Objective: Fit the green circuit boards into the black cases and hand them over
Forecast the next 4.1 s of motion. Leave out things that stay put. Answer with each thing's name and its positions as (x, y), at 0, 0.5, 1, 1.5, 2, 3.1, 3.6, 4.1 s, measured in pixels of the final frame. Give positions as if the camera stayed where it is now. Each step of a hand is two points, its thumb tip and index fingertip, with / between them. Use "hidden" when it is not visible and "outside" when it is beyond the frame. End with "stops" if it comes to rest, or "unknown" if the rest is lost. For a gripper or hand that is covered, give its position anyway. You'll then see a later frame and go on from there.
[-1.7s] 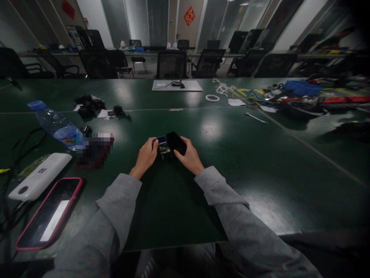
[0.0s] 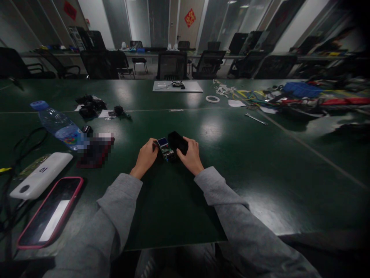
left hand: (157, 146)/(159, 143) (157, 146)/(158, 144) (158, 147)/(158, 144) (158, 147)/(158, 144) (157, 146)/(157, 143) (125, 139)/(115, 135) unknown
right hand: (179, 149)/(183, 138) (179, 149)/(183, 138) (178, 149)/(184, 138) (179, 148)/(184, 138) (169, 155)/(170, 143) (170, 157)/(168, 145) (167, 157)/(168, 143) (143, 167)/(138, 153)

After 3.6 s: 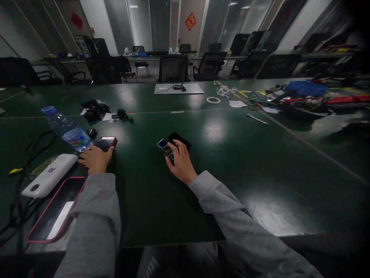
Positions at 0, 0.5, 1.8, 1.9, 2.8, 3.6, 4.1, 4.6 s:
smartphone in dark red case: hidden hidden (120, 139) (120, 139) hidden (106, 152) stops
right hand: (167, 158)/(168, 144) (144, 167)/(139, 154) (132, 135)/(120, 138) (132, 135)/(120, 138) (152, 161)/(149, 147) (167, 154)/(166, 142) (168, 154)/(167, 141) (166, 149)/(167, 136)

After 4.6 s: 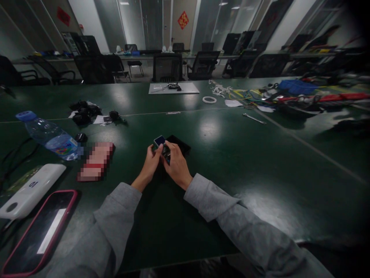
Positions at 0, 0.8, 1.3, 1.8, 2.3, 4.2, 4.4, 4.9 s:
green circuit board with small screen: (162, 147) (155, 148) (154, 149) (156, 152) (157, 152) (154, 152) (153, 153) (161, 148)
black plastic case: (179, 144) (176, 145) (177, 146) (168, 145) (175, 145) (345, 179) stops
left hand: (161, 145)/(159, 143) (153, 143)/(158, 142) (159, 146)/(156, 142) (158, 149)/(161, 146) (156, 148)/(160, 142) (153, 146)/(156, 142) (153, 146)/(157, 142) (147, 140)/(158, 141)
right hand: (164, 156)/(165, 141) (176, 150)/(180, 138) (178, 152)/(182, 141) (175, 154)/(171, 141) (174, 152)/(179, 141) (292, 133)/(327, 123) (214, 140)/(225, 125) (168, 151)/(163, 141)

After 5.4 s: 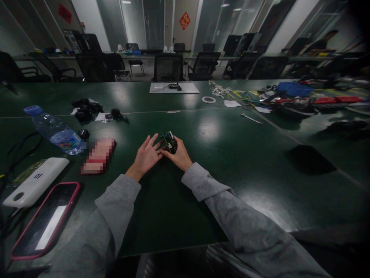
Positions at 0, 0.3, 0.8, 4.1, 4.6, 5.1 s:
green circuit board with small screen: (170, 142) (172, 142) (174, 142) hidden (197, 132) (158, 146)
black plastic case: (310, 160) (310, 160) (310, 160) hidden (191, 136) (147, 146)
left hand: (151, 136)/(159, 133) (151, 136)/(161, 132) (154, 138)/(161, 134) (158, 141)/(166, 139) (159, 143)/(164, 140) (163, 145)/(161, 141)
right hand: (162, 152)/(172, 136) (166, 149)/(174, 137) (170, 149)/(176, 138) unknown

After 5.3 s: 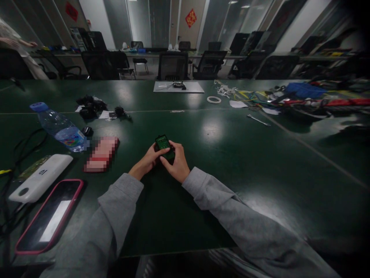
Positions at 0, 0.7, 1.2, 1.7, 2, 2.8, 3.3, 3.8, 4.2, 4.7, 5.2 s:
green circuit board with small screen: (165, 147) (166, 147) (167, 149) (168, 148) (168, 148) (167, 149) (162, 144) (162, 145) (161, 143) stops
left hand: (169, 148)/(166, 142) (170, 152)/(168, 142) (171, 154)/(169, 142) (169, 147)/(167, 140) (167, 145)/(166, 141) (165, 143)/(165, 142) (156, 138)/(163, 139) (162, 138)/(166, 139) (156, 133)/(168, 137) (151, 133)/(168, 137) (151, 133)/(168, 136)
right hand: (162, 157)/(169, 142) (170, 150)/(171, 144) (170, 150)/(169, 143) (171, 148)/(170, 141) (171, 149)/(170, 141) (171, 149)/(169, 141) (166, 152)/(171, 141) (168, 149)/(173, 141) (170, 152)/(170, 137) (162, 159)/(174, 136) (160, 157)/(169, 137)

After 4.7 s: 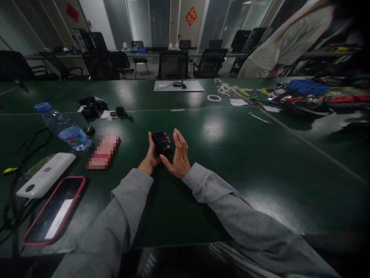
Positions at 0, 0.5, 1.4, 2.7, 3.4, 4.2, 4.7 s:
green circuit board with small screen: (160, 138) (161, 138) hidden (161, 143) (159, 143) (163, 144) (172, 140)
black plastic case: (161, 142) (162, 142) (158, 143) (177, 136) (178, 139) (183, 137) (183, 137)
left hand: (151, 132)/(168, 135) (151, 131)/(168, 134) (146, 132)/(162, 135) (149, 133)/(165, 133) (150, 130)/(163, 134) (154, 130)/(172, 134) (170, 137)/(174, 135)
right hand: (161, 156)/(173, 133) (160, 155)/(168, 135) (159, 158)/(161, 140) (178, 143)/(181, 131) (177, 143)/(181, 134) (158, 154)/(168, 133) (170, 147)/(177, 132)

